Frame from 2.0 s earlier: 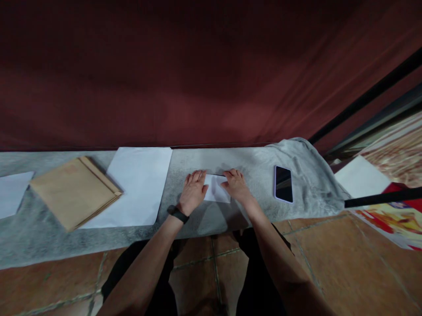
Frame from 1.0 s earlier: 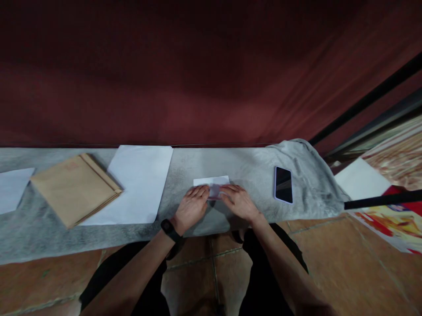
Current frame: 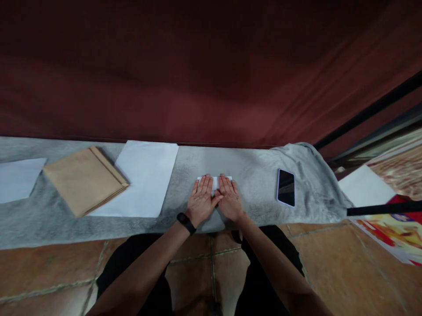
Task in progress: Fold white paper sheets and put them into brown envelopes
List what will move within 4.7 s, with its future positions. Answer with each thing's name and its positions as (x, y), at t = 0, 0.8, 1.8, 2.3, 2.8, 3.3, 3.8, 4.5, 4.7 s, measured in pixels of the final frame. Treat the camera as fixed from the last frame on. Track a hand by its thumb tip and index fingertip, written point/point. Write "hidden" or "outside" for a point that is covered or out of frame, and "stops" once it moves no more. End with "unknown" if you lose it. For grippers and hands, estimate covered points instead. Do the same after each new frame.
left hand: (221, 197)/(213, 179) (214, 196)/(201, 178) (212, 195)/(206, 178) (212, 196)/(207, 179) (218, 196)/(217, 180) (222, 192)/(223, 180) (223, 191)/(222, 177) (230, 214)/(230, 198) (224, 204)/(227, 194)
right hand: (218, 193)/(219, 179) (227, 190)/(232, 177) (226, 183)/(224, 175) (229, 182)/(227, 181) (227, 187)/(228, 186) (228, 191)/(225, 188) (230, 187)/(226, 189) (228, 189)/(228, 191) (227, 190)/(227, 192)

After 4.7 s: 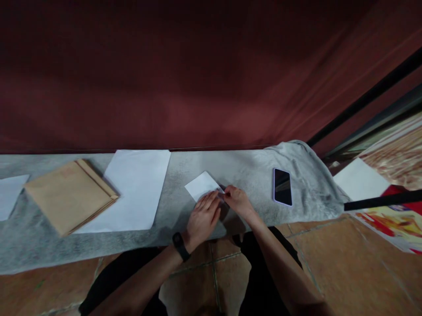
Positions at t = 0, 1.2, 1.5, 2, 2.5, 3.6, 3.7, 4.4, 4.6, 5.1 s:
folded white paper sheet: (205, 190) (212, 206) (211, 204) (208, 197) stops
left hand: (219, 209)/(222, 198) (201, 205)/(198, 203) (201, 211)/(199, 204) (197, 201)/(190, 190) (192, 204)/(190, 194) (201, 209)/(192, 194) (202, 211)/(196, 195) (224, 214)/(223, 198) (219, 209)/(218, 194) (201, 210)/(192, 192)
right hand: (222, 194)/(222, 195) (231, 220)/(218, 214) (231, 218)/(217, 208) (227, 209)/(217, 199) (227, 210)/(217, 199) (222, 205)/(225, 190) (217, 210)/(220, 194) (221, 221)/(224, 203) (224, 218)/(224, 203) (221, 190)/(216, 183)

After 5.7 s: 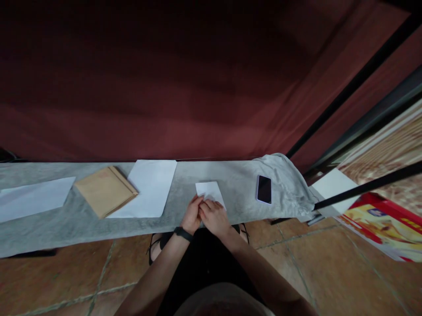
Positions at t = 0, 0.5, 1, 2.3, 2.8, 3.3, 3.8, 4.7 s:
folded white paper sheet: (210, 196) (209, 212) (206, 196) stops
left hand: (204, 196)/(206, 195) (209, 203)/(209, 201) (198, 200)/(194, 191) (200, 207)/(194, 195) (209, 204)/(204, 192) (199, 201)/(193, 190) (203, 207)/(205, 196) (205, 209)/(209, 201)
right hand: (202, 209)/(200, 209) (218, 201)/(217, 201) (217, 195)/(215, 193) (205, 207)/(207, 195) (212, 205)/(213, 193) (217, 202)/(218, 190) (213, 208)/(214, 196) (213, 209)/(215, 196)

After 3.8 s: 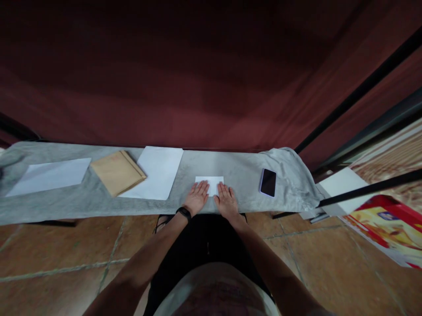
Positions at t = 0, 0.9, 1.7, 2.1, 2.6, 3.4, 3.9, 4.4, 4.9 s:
left hand: (207, 195)/(209, 185) (208, 196)/(212, 189) (198, 180)/(198, 180) (198, 182)/(196, 174) (195, 183)/(194, 175) (211, 195)/(214, 184) (212, 192)/(212, 181) (214, 193)/(216, 183) (215, 195)/(217, 183)
right hand: (216, 197)/(218, 185) (216, 197)/(218, 185) (224, 183)/(222, 182) (209, 190)/(211, 180) (218, 191)/(222, 182) (221, 187)/(219, 187) unknown

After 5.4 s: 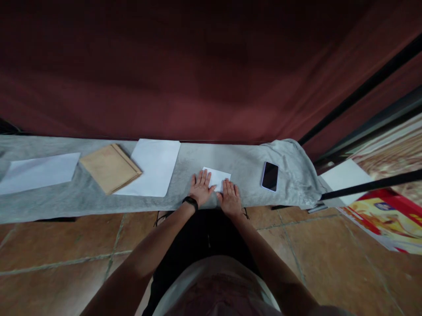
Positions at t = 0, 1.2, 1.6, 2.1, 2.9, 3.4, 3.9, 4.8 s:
left hand: (213, 186)/(209, 174) (201, 181)/(201, 171) (201, 186)/(201, 188) (201, 186)/(200, 189) (215, 190)/(210, 177) (214, 192)/(208, 178) (208, 189)/(203, 178) (205, 178)/(201, 174)
right hand: (218, 194)/(224, 181) (226, 187)/(220, 181) (223, 176)/(223, 172) (220, 183)/(222, 173) (219, 187)/(224, 176) (224, 187)/(229, 176) (225, 188)/(230, 178) (223, 191)/(219, 180)

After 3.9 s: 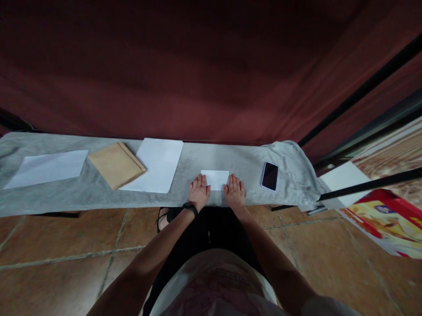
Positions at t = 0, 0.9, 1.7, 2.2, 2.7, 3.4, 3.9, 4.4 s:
brown envelope: (117, 165) (117, 165) (117, 165) (115, 163) (138, 171) (176, 185) (192, 190) (203, 201)
left hand: (209, 187)/(205, 176) (207, 175)/(203, 172) (178, 171)/(176, 167) (126, 175)/(115, 177) unknown
right hand: (226, 186)/(230, 176) (224, 188)/(220, 178) (229, 178)/(225, 179) (220, 190)/(214, 184) (220, 192)/(216, 184) (202, 193)/(200, 191) (210, 194)/(208, 193) (217, 207)/(214, 205)

